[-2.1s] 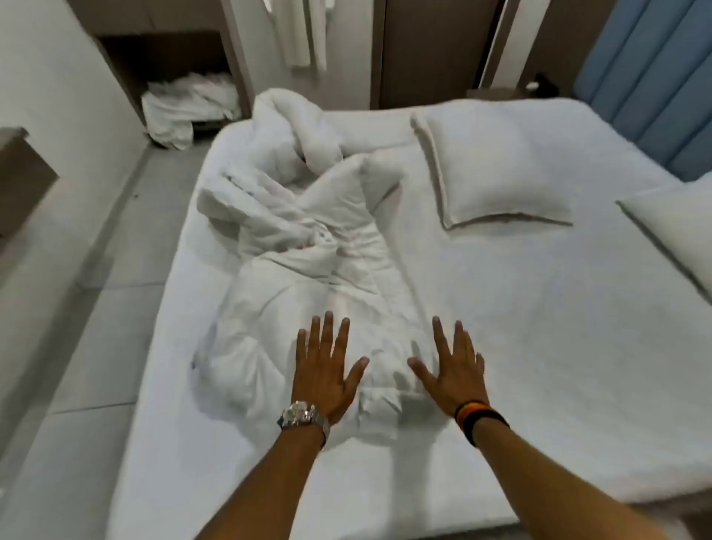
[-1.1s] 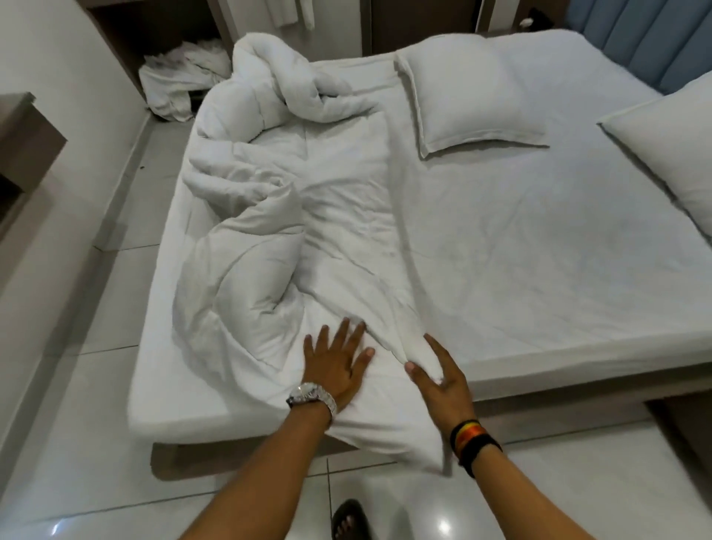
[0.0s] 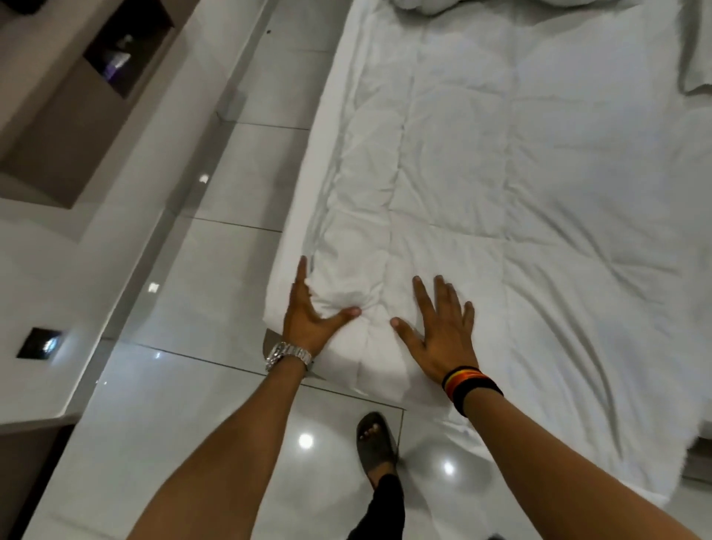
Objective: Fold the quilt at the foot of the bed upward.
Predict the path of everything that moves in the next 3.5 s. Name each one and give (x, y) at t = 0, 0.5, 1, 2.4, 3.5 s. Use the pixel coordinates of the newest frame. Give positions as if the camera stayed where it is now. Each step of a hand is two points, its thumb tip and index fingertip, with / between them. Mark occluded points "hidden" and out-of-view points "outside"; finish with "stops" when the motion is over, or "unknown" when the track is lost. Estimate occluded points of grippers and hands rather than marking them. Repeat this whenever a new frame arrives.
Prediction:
white quilt: (489, 145) (475, 170) (504, 172) (506, 139) (461, 116)
left hand: (360, 312)/(302, 259) (305, 335)/(257, 341) (429, 362)/(415, 321) (350, 199)/(314, 186) (384, 57)/(344, 72)
right hand: (399, 317)/(420, 279) (390, 348)/(410, 301) (503, 383)/(530, 351) (437, 238)/(465, 213) (390, 129)/(423, 122)

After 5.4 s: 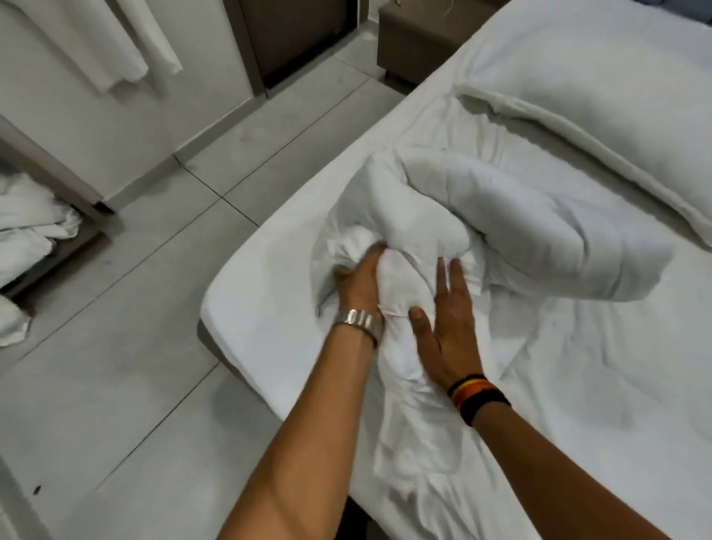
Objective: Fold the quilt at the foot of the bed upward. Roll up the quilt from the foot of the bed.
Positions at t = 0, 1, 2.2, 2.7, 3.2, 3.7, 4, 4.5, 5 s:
white quilt: (489, 334) (352, 257) (343, 265) (382, 263) (410, 247) (430, 258) (411, 256) (409, 255) (374, 282)
left hand: (387, 242)/(382, 249) (210, 176)/(236, 219) (243, 167)/(242, 165) (314, 119)/(324, 110) (383, 115)/(374, 116) (365, 127)/(376, 124) (366, 129)/(370, 130) (351, 122)/(356, 124) (342, 171)/(340, 197)
right hand: (414, 301)/(445, 259) (274, 195)/(317, 177) (263, 196)/(300, 189) (301, 142)/(339, 148) (346, 145)/(371, 161) (262, 250)/(233, 296) (234, 266)/(201, 314) (196, 251)/(171, 277) (246, 266)/(271, 270)

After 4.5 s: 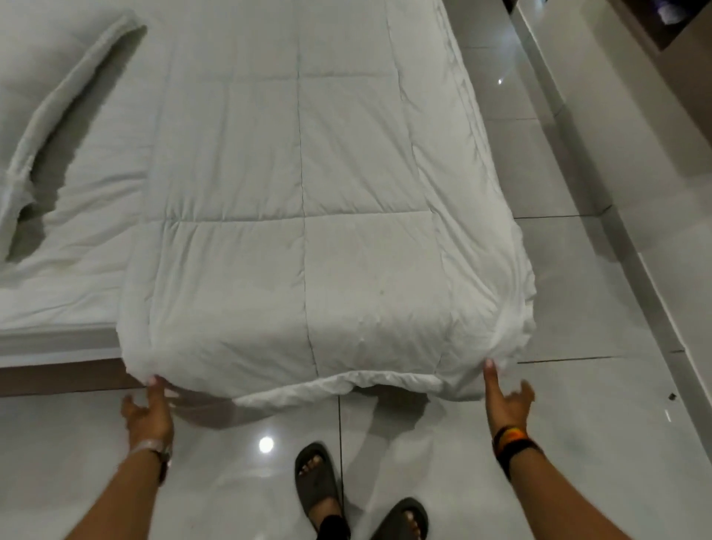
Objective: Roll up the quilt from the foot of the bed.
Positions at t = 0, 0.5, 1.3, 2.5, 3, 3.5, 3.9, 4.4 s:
white quilt: (311, 167) (325, 253) (314, 244) (314, 151) (322, 93) (314, 122) (314, 142) (306, 182)
left hand: (152, 374)/(133, 398) (224, 372)/(252, 369) (199, 439)/(212, 433) (44, 363)/(82, 355) (131, 113)/(143, 140) (193, 186)/(156, 254) (160, 237)/(77, 280) (54, 280)/(22, 339)
right hand: (485, 361)/(520, 383) (427, 347)/(399, 346) (435, 388)/(423, 389) (534, 311)/(579, 329) (471, 112)/(495, 123) (435, 179)/(490, 231) (443, 207)/(504, 242) (448, 237)/(551, 297)

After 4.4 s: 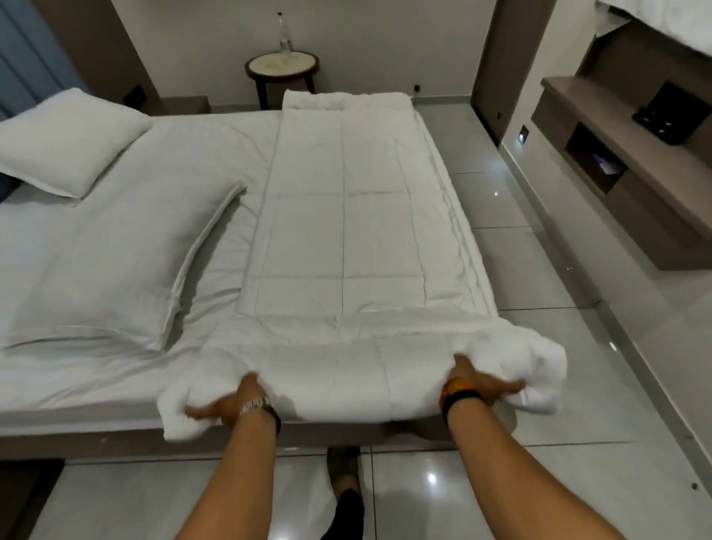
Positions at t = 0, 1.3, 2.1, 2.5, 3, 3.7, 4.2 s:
white quilt: (362, 301) (350, 232) (362, 256) (359, 224) (357, 229) (351, 315) (353, 238)
left hand: (241, 367)/(210, 402) (290, 271)/(241, 292) (270, 248)/(220, 247) (299, 256)/(263, 271) (308, 255)/(262, 285) (273, 340)/(200, 370) (287, 226)/(260, 220)
right hand: (454, 345)/(520, 381) (416, 257)/(464, 277) (453, 239)/(497, 239) (419, 247)/(460, 270) (411, 242)/(456, 265) (439, 333)/(490, 364) (417, 219)/(448, 220)

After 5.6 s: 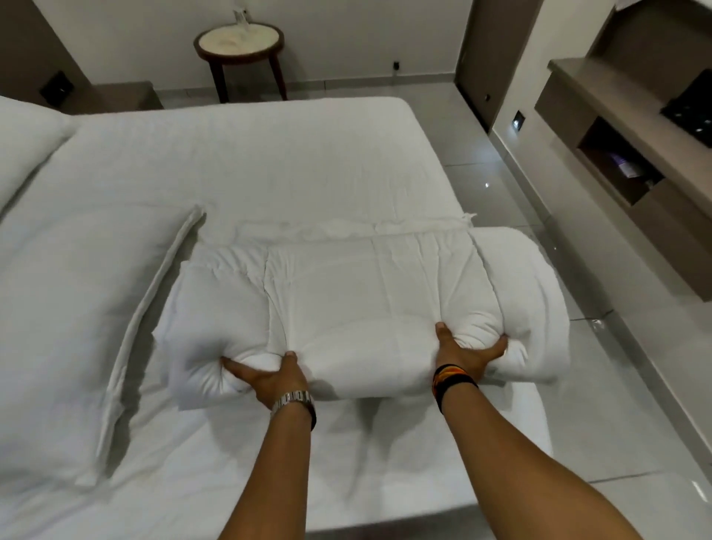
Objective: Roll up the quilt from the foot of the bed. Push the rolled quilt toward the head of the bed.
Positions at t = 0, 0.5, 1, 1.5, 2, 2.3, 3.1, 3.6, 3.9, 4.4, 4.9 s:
white quilt: (365, 312) (376, 376) (354, 337) (352, 332) (386, 337) (379, 355) (303, 344) outside outside outside outside
left hand: (293, 353)/(221, 364) (309, 348)/(269, 333) (337, 304)/(312, 279) (337, 308)/(309, 281) (331, 349)/(295, 341) (353, 362)/(305, 409) (215, 370)/(155, 418) outside outside outside outside
right hand: (436, 321)/(499, 336) (455, 330)/(486, 301) (396, 310)/(408, 276) (376, 309)/(385, 271) (356, 264)/(356, 251) (342, 283)/(352, 282) (264, 250)/(281, 255) outside/(21, 284) unknown

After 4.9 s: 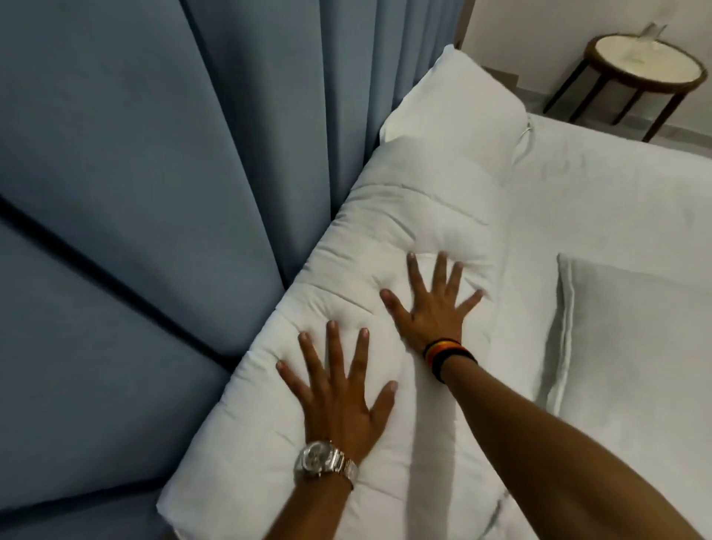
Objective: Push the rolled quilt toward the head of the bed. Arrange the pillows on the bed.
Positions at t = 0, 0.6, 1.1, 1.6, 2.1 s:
white quilt: (356, 345) (367, 358) stops
white pillow: (640, 373) (640, 373) (580, 440) (556, 348) (351, 311)
left hand: (391, 379)/(361, 329) (532, 416)/(500, 359) (709, 480)/(580, 419) outside (404, 328)/(351, 265)
right hand: (386, 290)/(414, 254) (647, 425)/(675, 396) outside outside (495, 391)/(563, 313)

